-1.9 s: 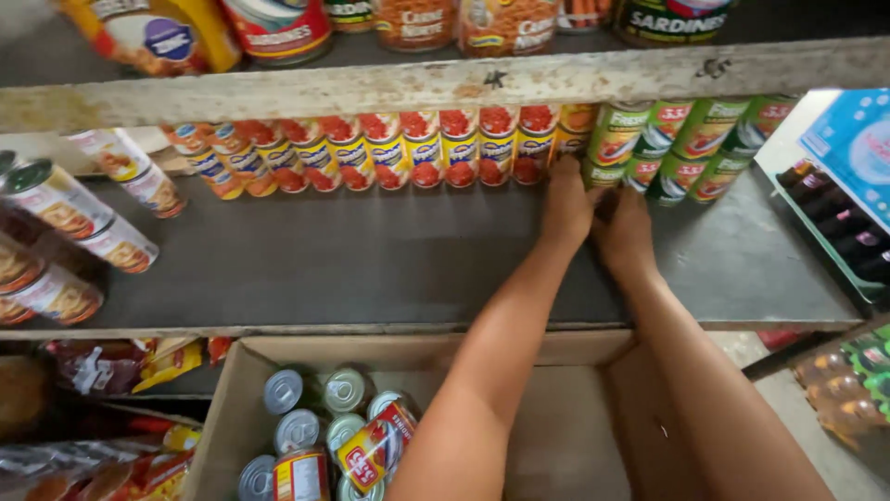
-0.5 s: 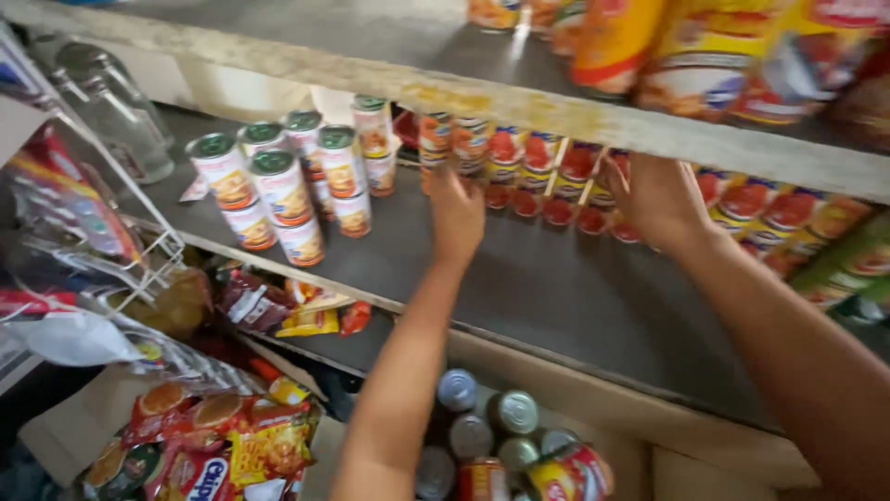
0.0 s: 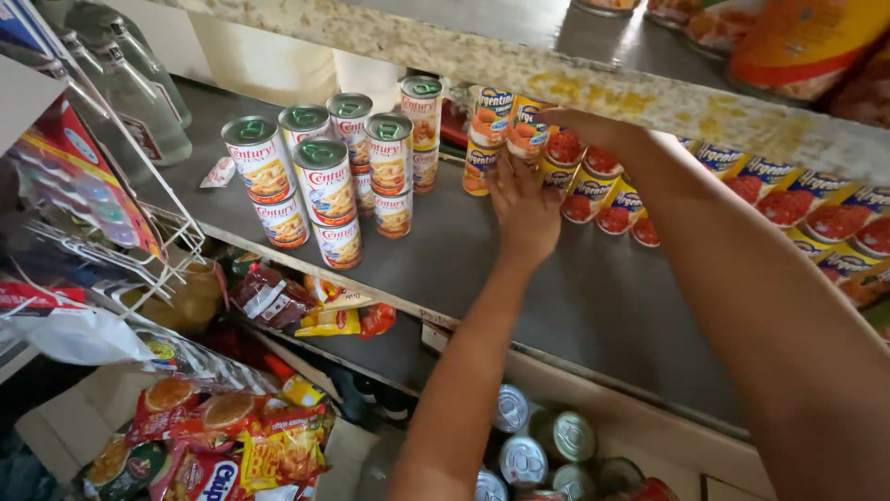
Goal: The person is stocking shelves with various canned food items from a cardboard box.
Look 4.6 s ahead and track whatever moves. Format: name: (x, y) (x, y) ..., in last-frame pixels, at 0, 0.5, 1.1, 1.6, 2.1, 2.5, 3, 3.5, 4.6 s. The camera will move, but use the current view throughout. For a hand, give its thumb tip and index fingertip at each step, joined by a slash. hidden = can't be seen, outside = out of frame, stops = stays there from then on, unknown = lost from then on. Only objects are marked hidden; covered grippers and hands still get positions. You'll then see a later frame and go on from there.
left hand: (551, 189)/(512, 156) (552, 187)/(512, 155) (554, 189)/(519, 155) (573, 199)/(533, 163) outside/(880, 496) outside outside outside outside
right hand: (542, 116)/(535, 110) (532, 95)/(540, 73) (541, 100)/(552, 80) (685, 217)/(699, 162) outside outside outside outside outside

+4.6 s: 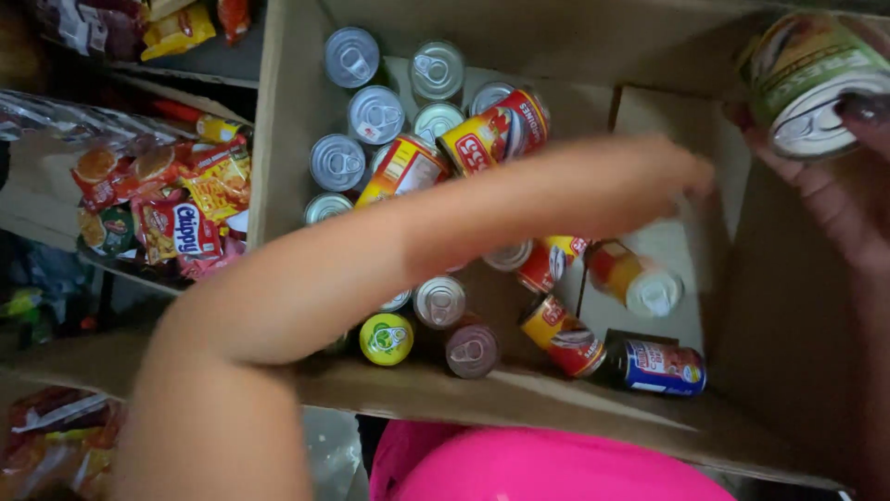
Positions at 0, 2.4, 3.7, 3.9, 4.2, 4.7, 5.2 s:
green Fresca sardines can: (814, 84) hidden (750, 106) (762, 114) (772, 125) (670, 199) (648, 213)
green Fresca sardines can: hidden hidden (507, 118) (511, 118) (518, 99) (627, 39) (633, 72)
red and yellow 555 sardines can: (633, 278) (695, 290) stops
left hand: (667, 220)/(691, 193) (316, 353)/(342, 239) (502, 148)/(518, 107) (495, 143)/(533, 102) (507, 124)/(542, 75) outside (620, 10)/outside

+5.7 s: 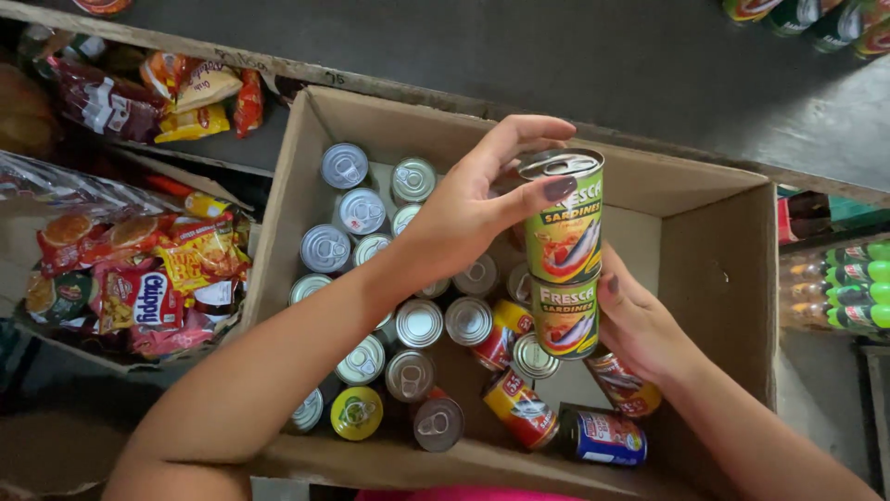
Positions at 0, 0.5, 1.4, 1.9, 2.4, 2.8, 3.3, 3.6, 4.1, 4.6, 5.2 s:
green Fresca sardines can: (566, 315) (595, 271) (709, 223) (767, 238) (800, 304) (624, 294) (610, 296) (654, 241) (698, 63) (644, 58) (684, 15)
green Fresca sardines can: (563, 218) (616, 139) (625, 283) (646, 325) (653, 195) (641, 151) (652, 184) (709, 108) outside outside outside
left hand: (558, 188)/(567, 132) (591, 206)/(600, 138) (588, 289)/(610, 232) (630, 357)/(629, 334) (651, 201)/(649, 152) (624, 161)/(616, 68) (648, 219)/(642, 105) (692, 213)/(698, 93) (718, 22)/outside (676, 33)/outside outside
right hand: (616, 275)/(568, 230) (661, 246)/(603, 199) (781, 211)/(716, 188) (865, 235)/(777, 192) (874, 265)/(779, 228) (697, 248)/(617, 227) (682, 246)/(621, 204) (743, 192)/(674, 130) (771, 12)/outside (696, 46)/(697, 11) (661, 38)/(709, 18)

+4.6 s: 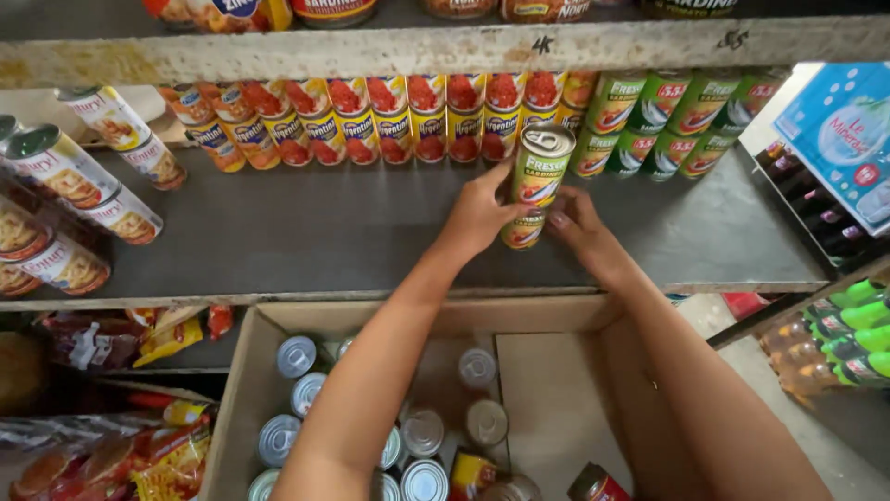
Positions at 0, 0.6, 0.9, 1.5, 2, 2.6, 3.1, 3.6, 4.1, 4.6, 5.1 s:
green Fresca sardines can: (524, 225) (544, 192) (555, 175) (561, 159) (559, 156) (562, 153) hidden hidden hidden hidden hidden
green Fresca sardines can: (541, 167) (556, 136) (565, 127) (570, 126) (569, 122) (576, 108) hidden hidden hidden hidden hidden
red and yellow 555 sardines can: (598, 487) (598, 487) (598, 487) (598, 487) (598, 487) (598, 487) (598, 487) (598, 487) outside (547, 420) (533, 410)
left hand: (534, 210)/(523, 156) (552, 177)/(532, 148) (566, 161)/(548, 141) (560, 174)/(545, 174) (559, 178)/(550, 168) (548, 209)/(546, 178) (429, 394)/(437, 352) (417, 414)/(431, 397) (414, 411)/(421, 400) (414, 410)/(419, 401) (435, 431)/(437, 409)
right hand: (556, 211)/(552, 188) (535, 208)/(564, 189) (546, 190)/(584, 171) (554, 188)/(566, 185) (553, 190)/(565, 181) (566, 172)/(582, 169) (545, 301)/(546, 277) (587, 425)/(594, 401) outside/(577, 500) (582, 465)/(582, 395) (538, 492)/(535, 425)

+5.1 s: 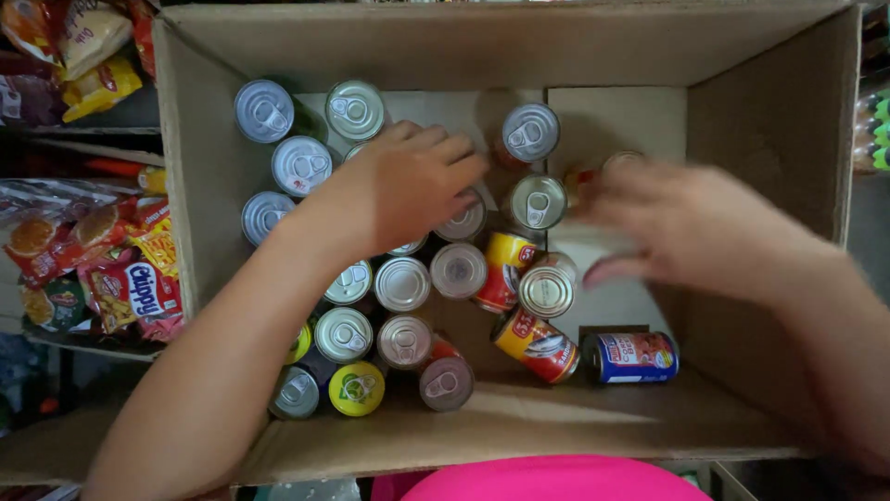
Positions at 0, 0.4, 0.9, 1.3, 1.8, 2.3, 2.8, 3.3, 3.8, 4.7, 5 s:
red and yellow 555 sardines can: (606, 173) (606, 173) (606, 173) (606, 173) (607, 171) (671, 109) outside outside outside (498, 111) (475, 141)
red and yellow 555 sardines can: (548, 287) (547, 287) (552, 226) (486, 136) (454, 162) (447, 163) (452, 171) (456, 172) (456, 174) (448, 185) (443, 195)
left hand: (466, 206)/(469, 179) (470, 232)/(471, 202) (547, 286)/(559, 166) (476, 199)/(450, 46) (469, 184)/(435, 38) (465, 190)/(455, 111) (464, 209)/(463, 119) (466, 213)/(465, 125) (469, 215)/(476, 130) (464, 226)/(457, 139) (463, 226)/(455, 133)
right hand: (595, 270)/(597, 197) (563, 327)/(547, 259) (604, 240)/(578, 179) (641, 132)/(651, 88) (626, 197)/(634, 123) (751, 68)/(708, 71) (867, 27)/(753, 39) outside (850, 110)/outside (511, 177)/(492, 65) (495, 201)/(484, 82)

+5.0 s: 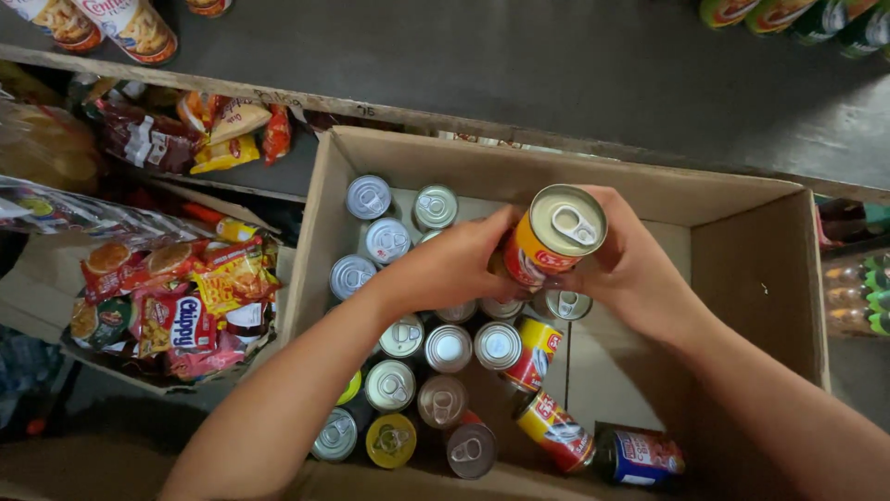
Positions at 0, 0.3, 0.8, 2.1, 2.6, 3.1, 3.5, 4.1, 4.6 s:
red and yellow 555 sardines can: (553, 237) (560, 233) (557, 228) (564, 227) (589, 212) outside outside outside outside
red and yellow 555 sardines can: (510, 271) (513, 268) (511, 263) (515, 261) (535, 249) (692, 89) (672, 95) (677, 79) (703, 28)
left hand: (523, 298)/(528, 228) (528, 291)/(531, 227) (527, 288)/(526, 230) (541, 285)/(538, 228) (564, 262)/(555, 204) (715, 73)/(700, 23) (702, 80)/(695, 25) (719, 60)/(694, 18) (718, 17)/outside
right hand: (553, 284)/(560, 198) (556, 284)/(566, 197) (557, 277)/(567, 192) (566, 275)/(572, 190) (580, 260)/(593, 184) (689, 173)/(760, 103) (696, 166)/(747, 116) (661, 101)/(708, 82) (692, 49)/(755, 10)

